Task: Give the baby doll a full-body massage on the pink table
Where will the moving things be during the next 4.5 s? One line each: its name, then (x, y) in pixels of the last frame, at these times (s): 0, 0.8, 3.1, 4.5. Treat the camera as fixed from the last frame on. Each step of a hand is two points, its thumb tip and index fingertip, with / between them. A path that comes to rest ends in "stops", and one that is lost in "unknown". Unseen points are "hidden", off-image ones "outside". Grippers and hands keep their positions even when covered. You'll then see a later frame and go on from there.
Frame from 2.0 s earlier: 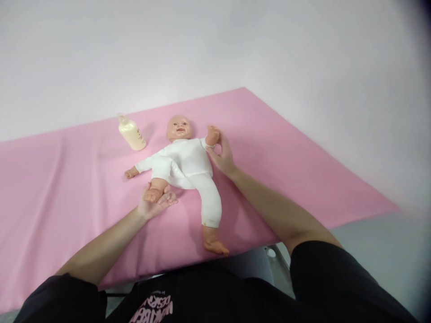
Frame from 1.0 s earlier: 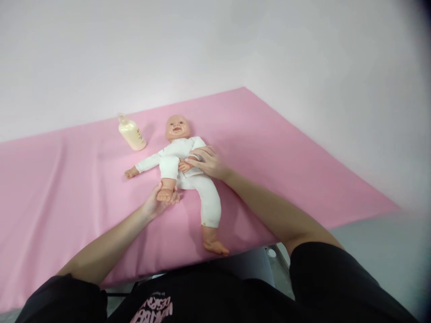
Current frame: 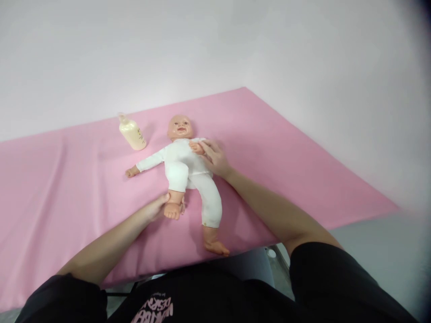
left hand: (169, 197)/(181, 206) (148, 190)/(159, 202) (152, 187)/(163, 203) (160, 242)/(180, 238)
right hand: (201, 154)/(196, 142) (217, 139)/(229, 119) (205, 151)/(205, 132) (223, 132)/(234, 117)

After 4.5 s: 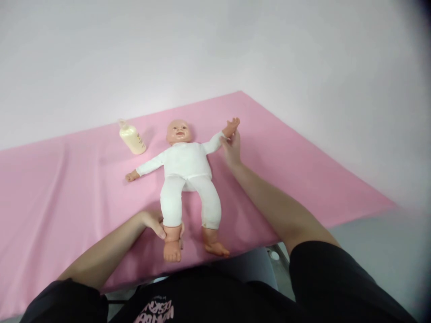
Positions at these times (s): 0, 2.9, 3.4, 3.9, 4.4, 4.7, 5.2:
left hand: (160, 244)/(180, 240) (234, 122)/(239, 135) (236, 126)/(240, 134) (243, 129)/(243, 136) (240, 128)/(240, 135) (238, 129)/(239, 132) (237, 130)/(242, 130)

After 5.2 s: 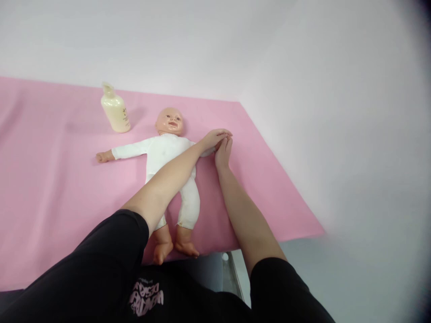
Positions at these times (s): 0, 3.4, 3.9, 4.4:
left hand: (227, 136)/(232, 137) (235, 144)/(230, 150) unknown

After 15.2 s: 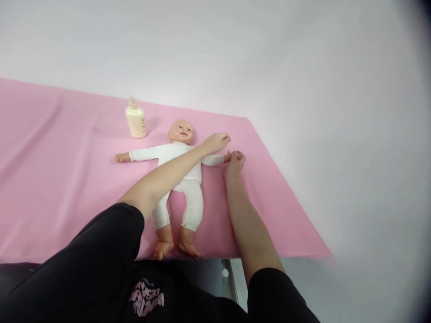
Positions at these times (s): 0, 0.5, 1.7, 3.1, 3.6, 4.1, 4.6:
left hand: (226, 139)/(228, 144) (141, 150)/(143, 146) (134, 160)/(132, 149) (131, 156)/(133, 152) (137, 165)/(132, 148) (135, 163)/(135, 150) (136, 163)/(135, 150)

